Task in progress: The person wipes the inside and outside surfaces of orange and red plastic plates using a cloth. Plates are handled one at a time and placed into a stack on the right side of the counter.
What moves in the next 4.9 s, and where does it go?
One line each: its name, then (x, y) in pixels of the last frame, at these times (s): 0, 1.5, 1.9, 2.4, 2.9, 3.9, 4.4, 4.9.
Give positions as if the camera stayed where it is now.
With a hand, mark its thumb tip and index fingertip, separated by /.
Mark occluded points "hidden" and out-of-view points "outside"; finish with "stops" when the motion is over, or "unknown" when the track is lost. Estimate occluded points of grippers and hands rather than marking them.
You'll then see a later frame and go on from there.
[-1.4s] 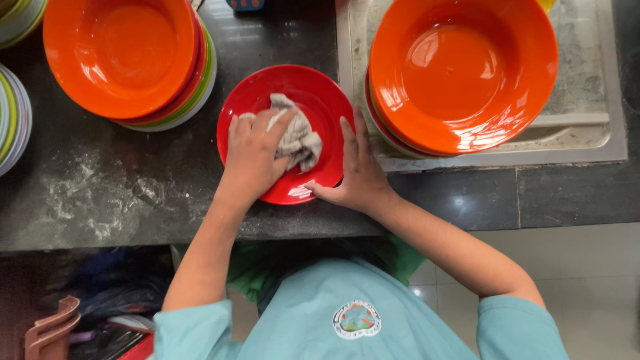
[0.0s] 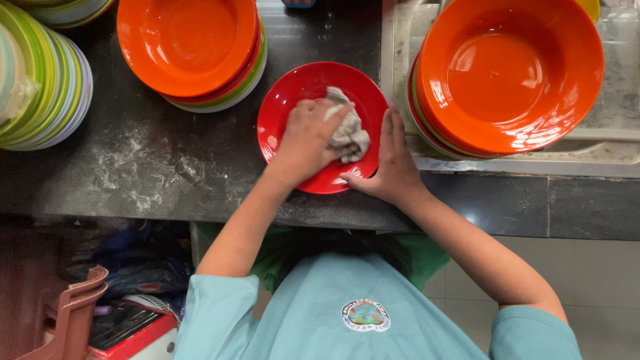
grey-white cloth: (341, 126) (324, 139) (334, 139) (326, 147) (319, 135) (332, 120) (341, 121) (339, 129)
left hand: (342, 152)/(351, 105) (311, 166)/(336, 125) (323, 167)/(347, 130) (322, 175)/(341, 137) (323, 157)/(334, 121) (336, 151)/(340, 106) (341, 157)/(351, 108) (330, 166)/(348, 122)

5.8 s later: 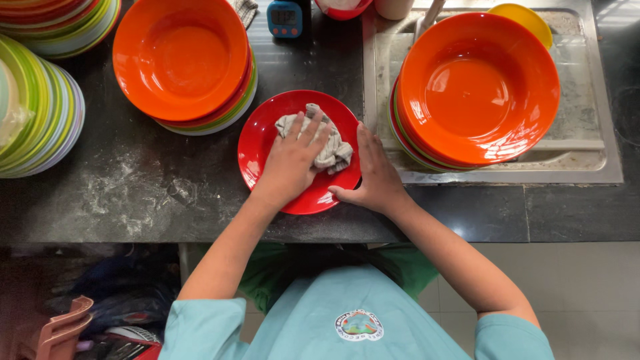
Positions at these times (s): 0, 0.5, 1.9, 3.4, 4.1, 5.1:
grey-white cloth: (319, 139) (310, 140) (307, 142) (307, 151) (316, 139) (307, 152)
left hand: (314, 166)/(329, 125) (308, 164)/(336, 138) (326, 186)/(319, 171) (308, 181)/(314, 145) (324, 159)/(322, 119) (310, 176)/(315, 165)

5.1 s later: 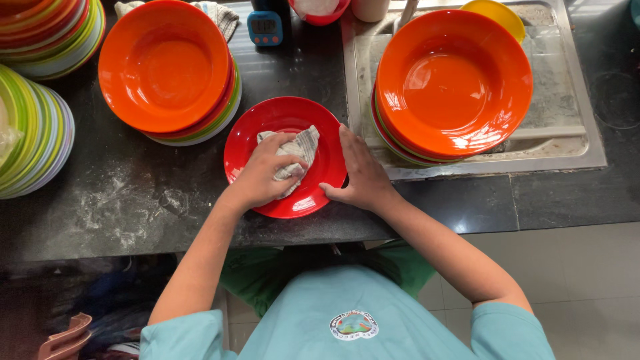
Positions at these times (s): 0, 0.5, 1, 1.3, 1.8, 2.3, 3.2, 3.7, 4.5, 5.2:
grey-white cloth: (294, 156) (298, 148) (300, 145) (284, 153) (284, 152) (289, 150) (289, 143) (297, 141) (285, 146) (305, 151)
left hand: (299, 179)/(303, 168) (307, 169)/(308, 139) (310, 167)/(301, 122) (293, 175)/(290, 142) (293, 178)/(291, 143) (298, 173)/(293, 138) (295, 175)/(292, 136) (298, 170)/(302, 132) (295, 175)/(293, 138) (298, 182)/(314, 144)

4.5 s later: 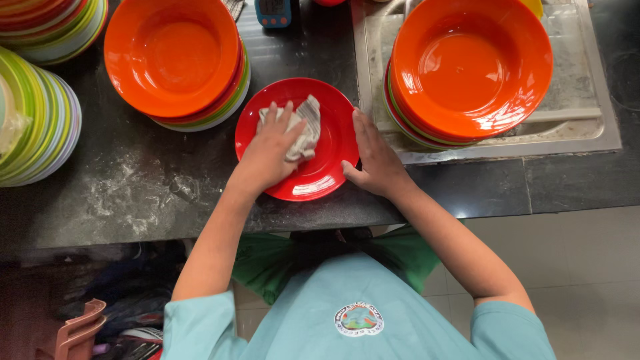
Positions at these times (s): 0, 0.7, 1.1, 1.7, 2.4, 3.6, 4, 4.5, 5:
red plastic plate: (297, 139) (297, 136) (299, 136) (297, 138) (294, 141) (303, 140) (293, 159) (304, 146) (318, 145)
grey-white cloth: (298, 130) (318, 135) (317, 123) (314, 139) (290, 127) (333, 144) (283, 158) (223, 175) (242, 125)
left hand: (308, 160)/(306, 122) (310, 168)/(328, 128) (318, 159)/(327, 112) (318, 175)/(320, 130) (301, 155)/(291, 111) (349, 182)/(342, 137) (265, 153)/(279, 135) (251, 187)/(265, 150) (273, 139)/(224, 100)
right hand: (345, 166)/(358, 111) (343, 164)/(357, 109) (343, 163)/(358, 108) (344, 163)/(358, 109) (336, 171)/(353, 111) (374, 163)/(371, 127) (328, 234)/(322, 217) (350, 211)/(368, 130) (350, 133)/(363, 107)

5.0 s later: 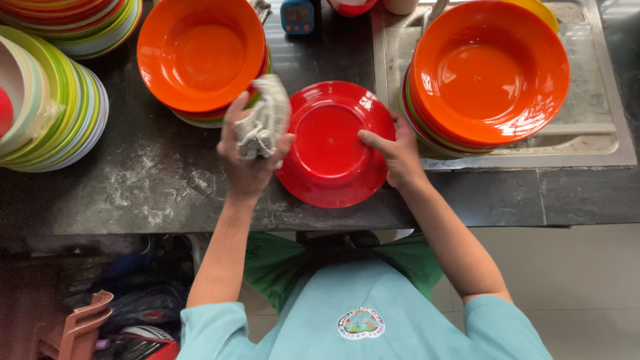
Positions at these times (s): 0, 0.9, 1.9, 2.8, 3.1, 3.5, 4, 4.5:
red plastic plate: (332, 144) (323, 134) (331, 137) stops
grey-white cloth: (263, 120) (338, 95) (324, 120) (325, 116) (318, 116) (322, 119) (312, 129) (328, 119)
left hand: (292, 134)/(248, 95) (336, 129)/(324, 70) (310, 170)/(320, 83) (311, 168)/(320, 85) (310, 166)/(322, 85) (310, 167)/(318, 83) (309, 166)/(315, 82) (311, 168)/(314, 80)
right hand: (364, 133)/(377, 110) (316, 137)/(361, 55) (320, 141)/(317, 87) (323, 137)/(320, 80) (319, 144)/(320, 82) (321, 142)/(323, 83) (317, 153)/(314, 91) (329, 146)/(328, 97)

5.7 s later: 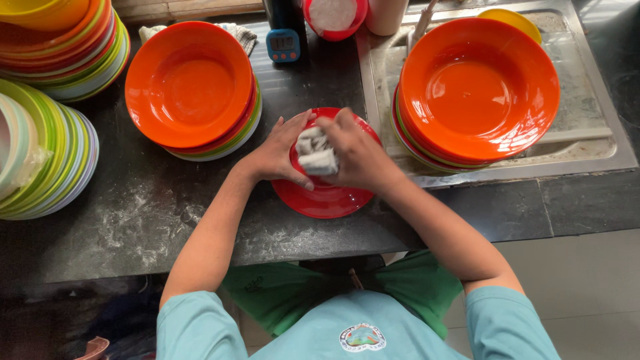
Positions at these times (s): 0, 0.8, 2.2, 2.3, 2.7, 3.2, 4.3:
grey-white cloth: (316, 152) (318, 164) (337, 132) (331, 139) (324, 130) (323, 131) (312, 141)
right hand: (316, 175)/(316, 121) (321, 187)/(323, 148) (330, 147)/(338, 125) (327, 152)/(333, 129) (334, 139)/(309, 119) (322, 176)/(322, 139) (324, 156)/(308, 153)

